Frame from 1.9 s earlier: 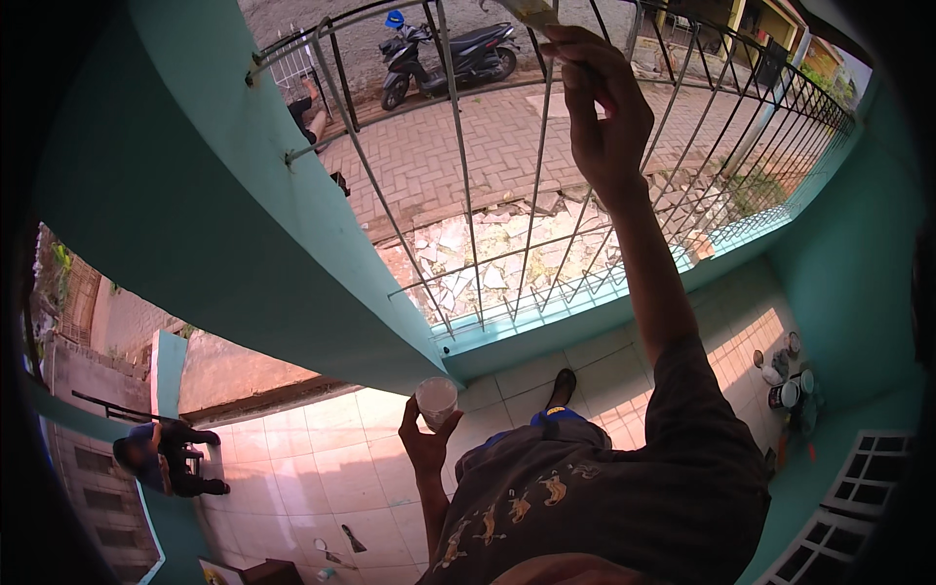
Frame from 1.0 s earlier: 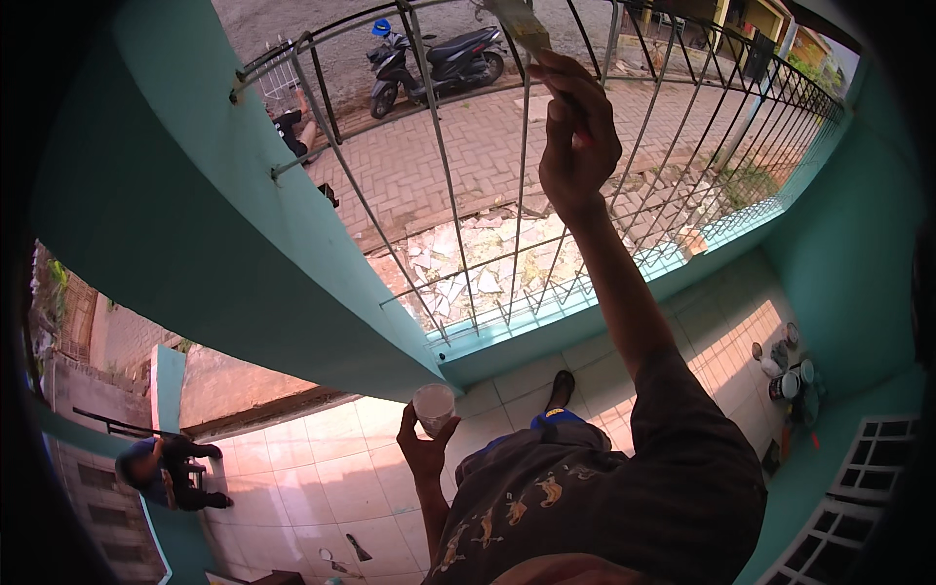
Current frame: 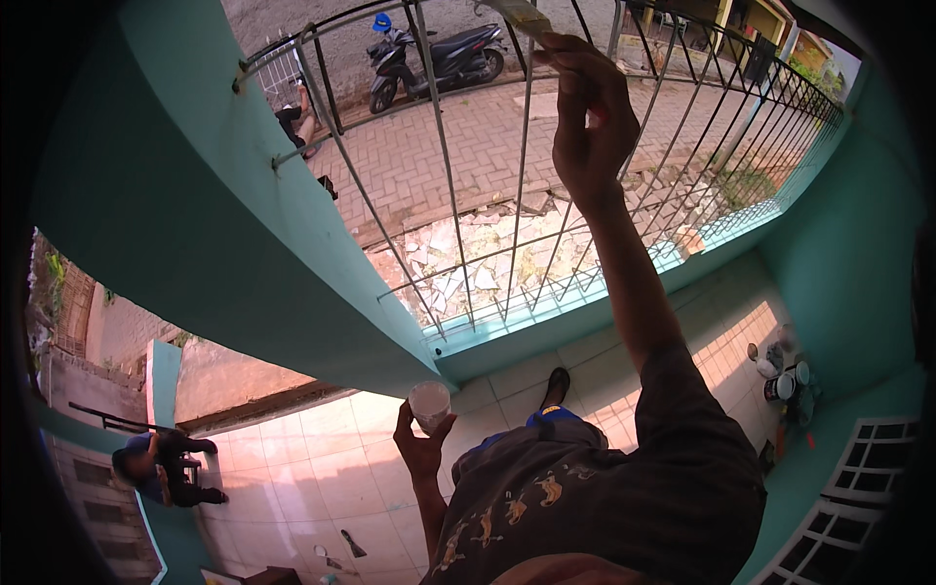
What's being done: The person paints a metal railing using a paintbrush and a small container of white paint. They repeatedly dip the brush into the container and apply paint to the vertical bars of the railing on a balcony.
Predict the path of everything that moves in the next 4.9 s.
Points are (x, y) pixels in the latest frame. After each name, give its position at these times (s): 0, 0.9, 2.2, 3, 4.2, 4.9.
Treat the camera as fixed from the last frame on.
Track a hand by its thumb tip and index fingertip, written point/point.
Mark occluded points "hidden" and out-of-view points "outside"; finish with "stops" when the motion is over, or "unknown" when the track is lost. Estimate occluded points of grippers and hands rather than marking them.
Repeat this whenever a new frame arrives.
flat paintbrush: (538, 28) (505, 24) (521, 19) (608, 19) (599, 6) (596, 17)
small plastic paint cup: (430, 404) (431, 407) (428, 412) (438, 405) (495, 401) (492, 398)
left hand: (454, 416)/(421, 398) (456, 418)/(424, 400) (454, 422)/(421, 404) (462, 416)/(429, 395) (523, 406)/(485, 395) (521, 403)/(482, 390)
right hand: (557, 74)/(561, 55) (527, 78)/(530, 56) (594, 52)/(573, 37) (673, 70)/(660, 54) (660, 35)/(658, 24) (659, 49)/(660, 37)

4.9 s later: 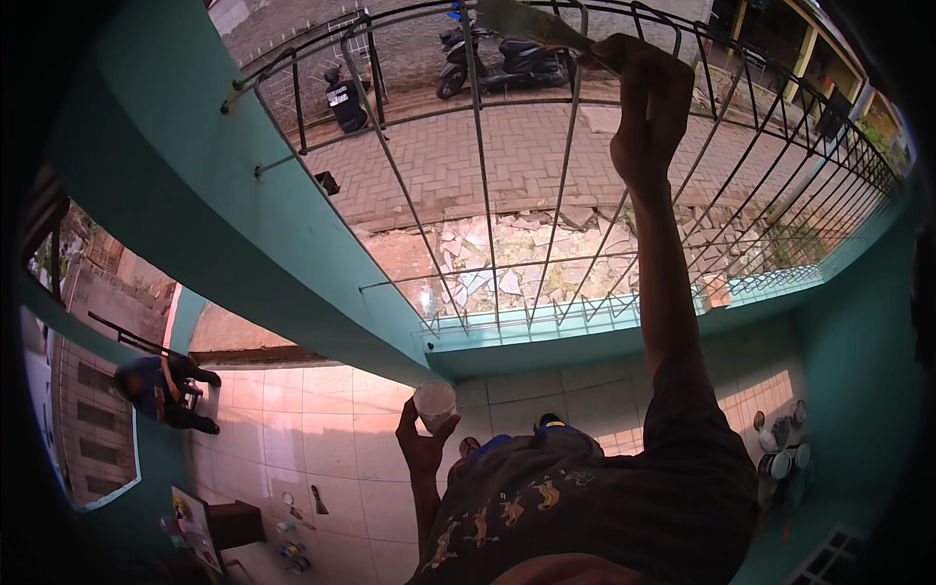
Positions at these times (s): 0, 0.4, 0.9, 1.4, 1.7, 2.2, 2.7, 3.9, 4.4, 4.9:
flat paintbrush: (553, 31) (567, 46) (595, 35) (594, 41) (598, 46) (579, 54) (607, 34) (585, 53) (566, 66) (555, 51)
right hand: (636, 69)/(638, 53) (644, 85)/(647, 71) (653, 90)/(667, 78) (632, 102)/(650, 86) (622, 113)/(638, 96) (598, 115)/(605, 98) (652, 87)/(651, 67) (598, 114)/(606, 101) (585, 126)/(594, 112) (580, 114)/(586, 104)

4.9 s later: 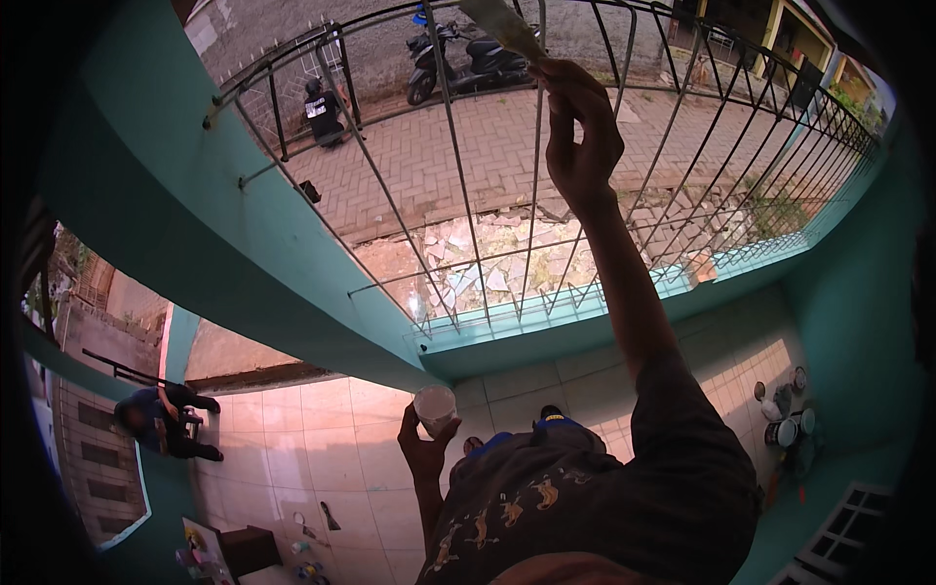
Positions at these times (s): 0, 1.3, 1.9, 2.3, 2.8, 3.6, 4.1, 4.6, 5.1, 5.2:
flat paintbrush: (519, 39) (551, 23) (509, 24) (501, 21) (527, 17) (546, 47) (547, 40) (627, 27) (621, 29) (635, 25)
small plastic paint cup: (434, 408) (433, 409) (434, 410) (434, 411) (433, 410) (434, 408) (433, 410) (440, 406) (457, 403) (463, 403)
left hand: (460, 420)/(429, 399) (459, 422)/(426, 401) (459, 422)/(429, 401) (459, 422)/(428, 402) (458, 422)/(426, 402) (460, 421)/(429, 400) (458, 422)/(428, 401) (465, 420)/(435, 400) (483, 415)/(452, 395) (489, 414)/(457, 395)
right hand: (547, 96)/(553, 86) (598, 55)/(602, 39) (558, 42)/(560, 28) (553, 43)/(555, 29) (590, 40)/(581, 27) (580, 100)/(581, 82) (550, 101)/(559, 83) (692, 75)/(695, 61) (691, 64)/(696, 49) (692, 61)/(698, 45)

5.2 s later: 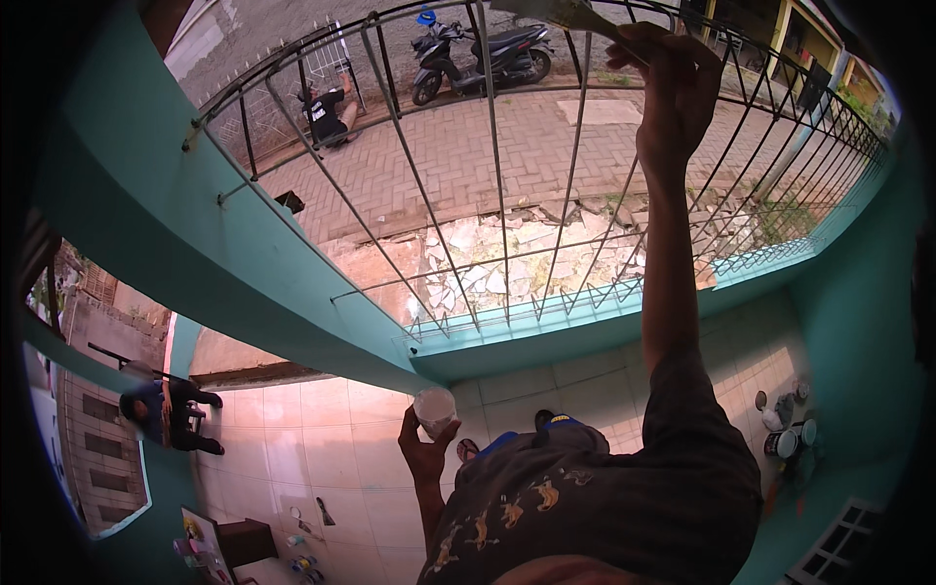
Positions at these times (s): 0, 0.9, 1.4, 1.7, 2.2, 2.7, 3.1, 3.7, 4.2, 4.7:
flat paintbrush: (585, 18) (571, 33) (587, 58) (606, 14) (635, 13) (591, 32) (583, 37) (596, 39) (587, 45) (596, 26)
small plastic paint cup: (434, 411) (462, 410) (444, 402) (438, 395) (438, 393) (434, 392) stops
left hand: (460, 422)/(430, 403) (488, 422)/(455, 401) (468, 415)/(438, 394) (462, 410)/(433, 386) (460, 409)/(431, 384) (456, 408)/(428, 381) stops
right hand: (654, 52)/(661, 33) (629, 70)/(637, 55) (648, 97)/(651, 82) (669, 36)/(665, 23) (674, 42)/(676, 31) (601, 88)/(611, 73) (592, 91)/(601, 76) (617, 91)/(622, 76) (597, 100)/(604, 86) (611, 69)/(617, 54)

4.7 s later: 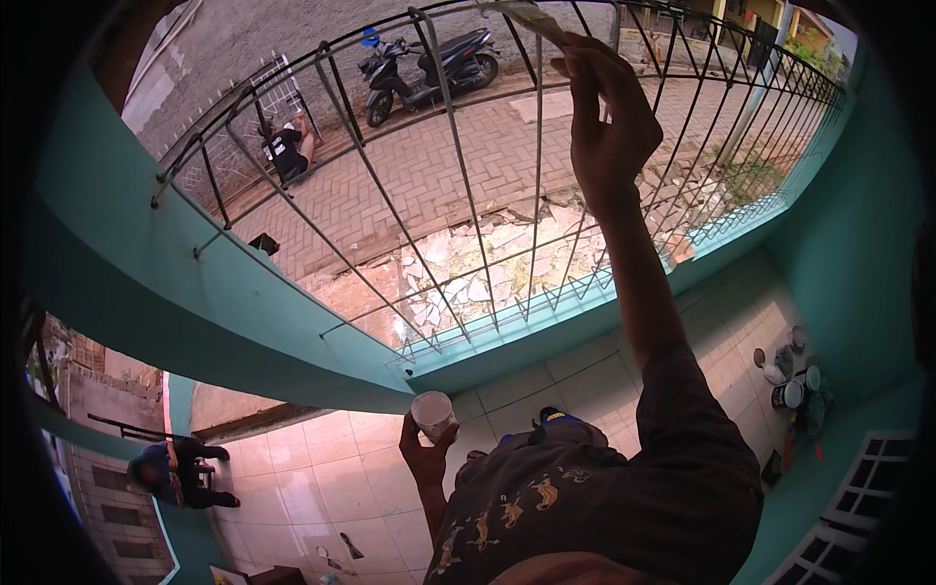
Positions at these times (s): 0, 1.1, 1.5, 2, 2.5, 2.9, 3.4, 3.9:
flat paintbrush: (544, 26) (534, 45) (518, 47) (520, 56) (494, 47) (484, 53) (502, 67) (546, 28)
right hand: (565, 67)/(569, 52) (552, 101)/(556, 87) (535, 107)/(538, 91) (539, 114)/(542, 98) (526, 110)/(528, 94) (517, 117)/(515, 102) (530, 125)/(531, 112) (601, 67)/(592, 49)

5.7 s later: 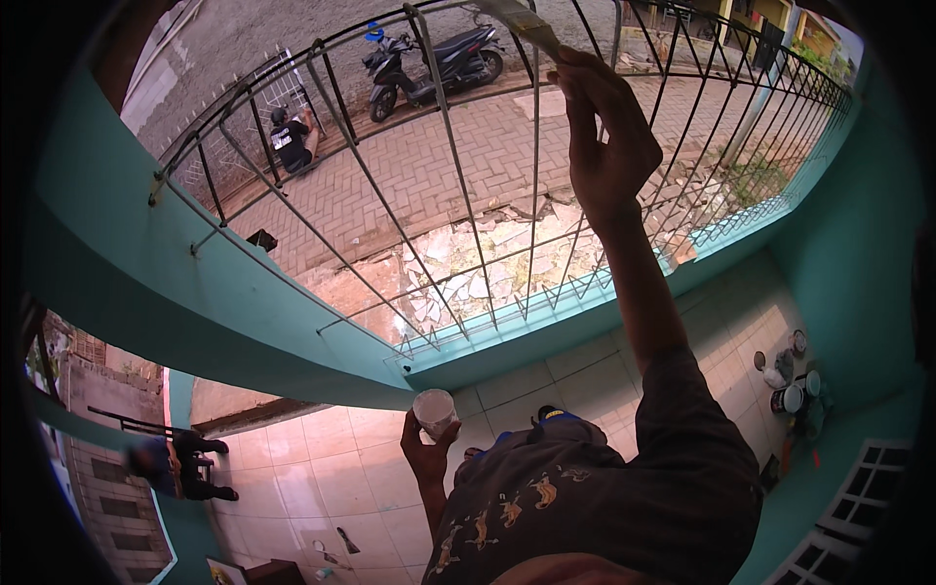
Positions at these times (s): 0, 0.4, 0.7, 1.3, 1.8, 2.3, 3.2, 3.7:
flat paintbrush: (537, 32) (501, 48) (499, 45) (495, 39) (425, 49) (406, 45) (420, 79) (412, 65)
small plastic paint cup: (434, 412) (435, 411) (433, 413) (434, 412) (424, 415) (419, 415) stops
left hand: (459, 424)/(427, 404) (459, 423)/(428, 402) (458, 424)/(426, 405) (458, 424)/(426, 406) (450, 427)/(418, 410) (444, 428)/(413, 408) (430, 429)/(402, 411) (435, 425)/(406, 405)
right hand: (559, 83)/(564, 68) (525, 99)/(528, 82) (536, 101)/(531, 82) (549, 79)/(538, 62) (454, 91)/(460, 70) (433, 107)/(436, 90) (424, 147)/(426, 121) (417, 141)/(422, 118)

